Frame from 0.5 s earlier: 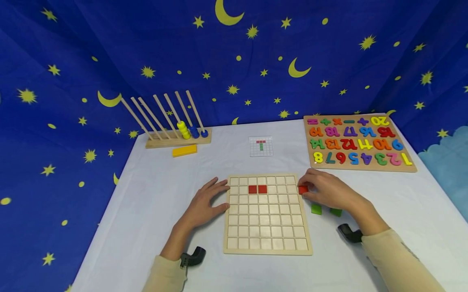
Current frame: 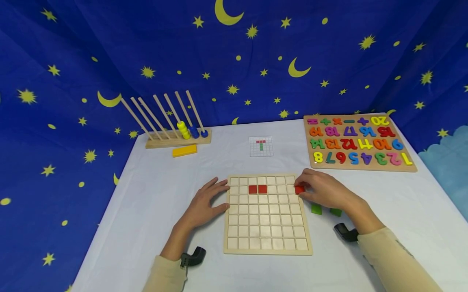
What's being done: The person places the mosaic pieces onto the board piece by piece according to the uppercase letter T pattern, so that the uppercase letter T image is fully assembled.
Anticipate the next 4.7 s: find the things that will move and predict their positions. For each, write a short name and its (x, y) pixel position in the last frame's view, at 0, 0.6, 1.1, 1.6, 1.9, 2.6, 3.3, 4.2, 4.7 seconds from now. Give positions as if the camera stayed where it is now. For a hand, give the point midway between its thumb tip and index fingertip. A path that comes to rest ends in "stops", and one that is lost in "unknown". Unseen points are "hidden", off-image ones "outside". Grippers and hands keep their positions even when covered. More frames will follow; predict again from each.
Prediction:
red square tile: (300, 190) (294, 189) (290, 187) (285, 187) (282, 187) (272, 188) stops
right hand: (295, 193) (290, 191) (286, 190) (280, 189) (277, 189) (269, 191) (269, 190) (292, 198) (305, 201)

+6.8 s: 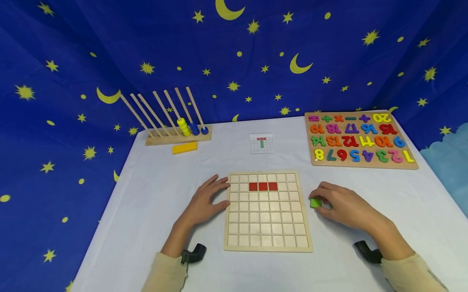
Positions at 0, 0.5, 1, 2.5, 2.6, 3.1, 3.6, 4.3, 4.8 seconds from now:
green square tile: (316, 203) (312, 200) (310, 198) (299, 197) (299, 197) (296, 198) (294, 196) (288, 195) (285, 195)
right hand: (311, 206) (308, 204) (305, 202) (295, 201) (295, 201) (292, 201) (290, 199) (284, 198) (281, 198)

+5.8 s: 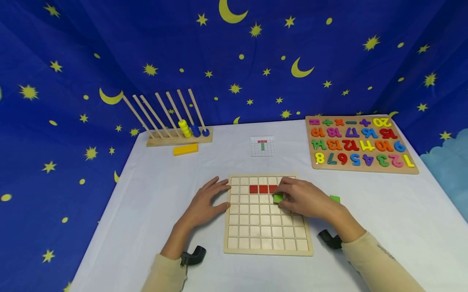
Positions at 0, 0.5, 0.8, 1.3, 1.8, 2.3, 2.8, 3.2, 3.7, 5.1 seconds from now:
green square tile: (278, 198) (277, 199) (274, 199) (271, 200) (268, 200) (265, 199) stops
right hand: (274, 201) (273, 201) (270, 201) (267, 202) (265, 202) (261, 202) (260, 201) (260, 202) (261, 201) (269, 199)

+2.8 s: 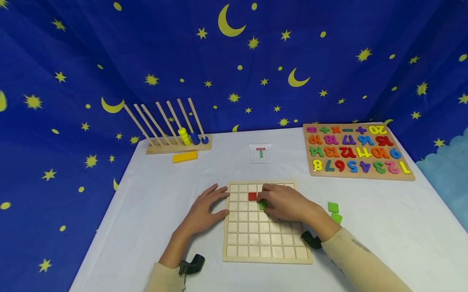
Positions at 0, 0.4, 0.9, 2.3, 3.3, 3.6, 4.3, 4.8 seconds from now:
right hand: (259, 208) (259, 208) (259, 208) (268, 205) (303, 205) (311, 202) (327, 204) (331, 203)

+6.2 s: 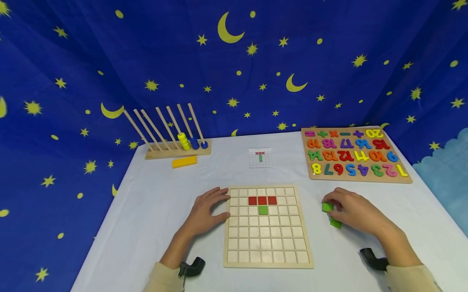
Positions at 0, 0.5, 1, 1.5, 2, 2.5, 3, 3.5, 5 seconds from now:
green square tile: (327, 208) (316, 208) (309, 208) (301, 209) (294, 210) (289, 211) (285, 211) (279, 212) (263, 218)
right hand: (323, 209) (313, 210) (306, 211) (298, 212) (290, 213) (286, 213) (282, 214) (276, 215) (260, 221)

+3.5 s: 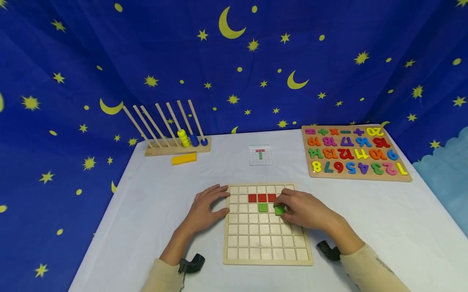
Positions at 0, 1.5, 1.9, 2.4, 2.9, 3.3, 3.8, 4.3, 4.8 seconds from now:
green square tile: (279, 210) (263, 216) stops
right hand: (275, 213) (260, 218) (261, 219) (261, 218) (269, 214) (279, 213) (297, 214) (314, 213) (327, 216)

